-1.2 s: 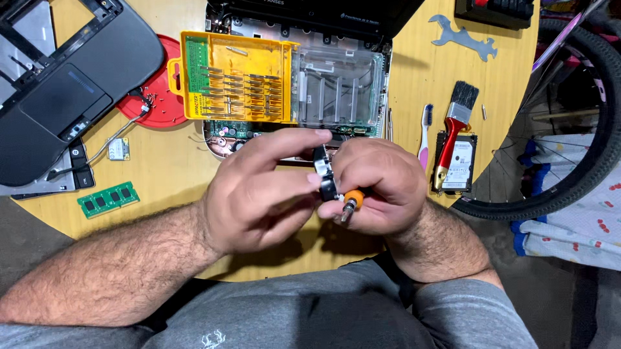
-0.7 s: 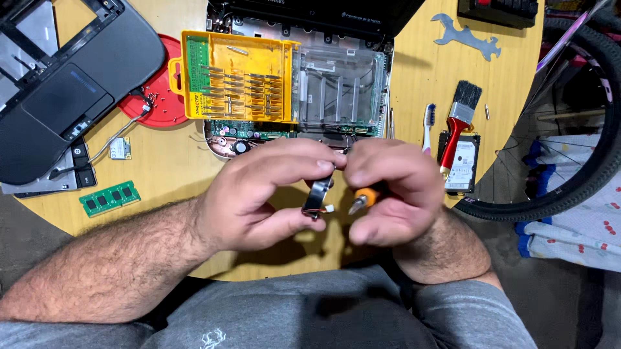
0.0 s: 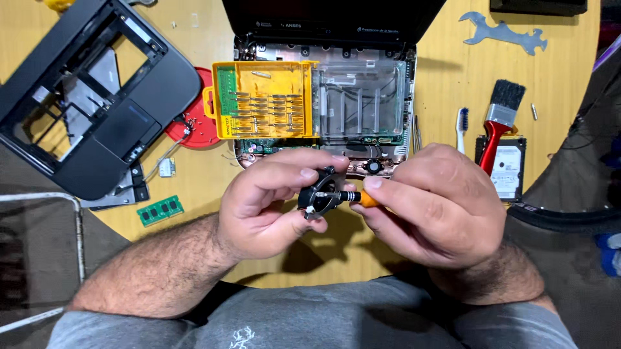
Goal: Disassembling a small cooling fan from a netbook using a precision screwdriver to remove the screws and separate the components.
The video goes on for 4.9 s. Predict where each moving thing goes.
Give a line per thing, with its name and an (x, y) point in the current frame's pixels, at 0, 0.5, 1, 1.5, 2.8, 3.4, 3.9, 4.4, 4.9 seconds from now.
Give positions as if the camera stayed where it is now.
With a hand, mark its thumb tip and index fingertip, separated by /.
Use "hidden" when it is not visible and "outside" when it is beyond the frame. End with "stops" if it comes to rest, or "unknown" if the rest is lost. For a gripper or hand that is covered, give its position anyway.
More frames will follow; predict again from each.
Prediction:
orange precision screwdriver: (367, 198) (366, 199) (369, 199) (369, 200) (376, 201) (376, 206) stops
left hand: (317, 214)/(309, 177) (321, 224)/(308, 184) (320, 223)/(312, 182) (317, 223)/(311, 183) (317, 210)/(318, 179) (316, 202)/(317, 187) (308, 203)/(320, 202) (312, 203)/(326, 203) (316, 207)/(327, 203)
right hand: (358, 199)/(373, 181) (361, 198)/(374, 183) (364, 199)/(375, 185) (364, 199)/(375, 189) (372, 202)/(382, 190) (371, 208)/(381, 192) (369, 219)/(376, 196) (374, 218)/(373, 199) (379, 212)/(372, 210)

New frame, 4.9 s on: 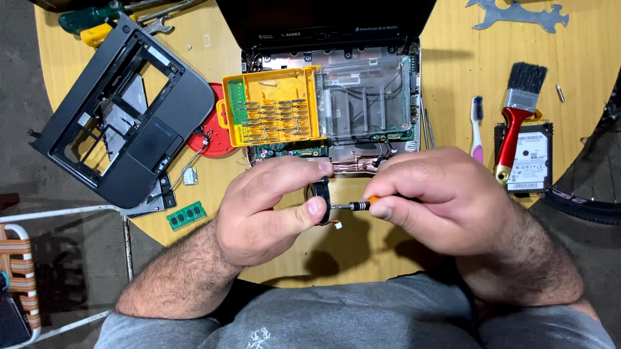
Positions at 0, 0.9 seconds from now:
small black cooling fan: (320, 201) (306, 188)
orange precision screwdriver: (376, 204) (467, 115)
left hand: (315, 205)/(322, 199) (317, 195)/(324, 184)
right hand: (374, 206)/(369, 205) (469, 122)/(475, 83)

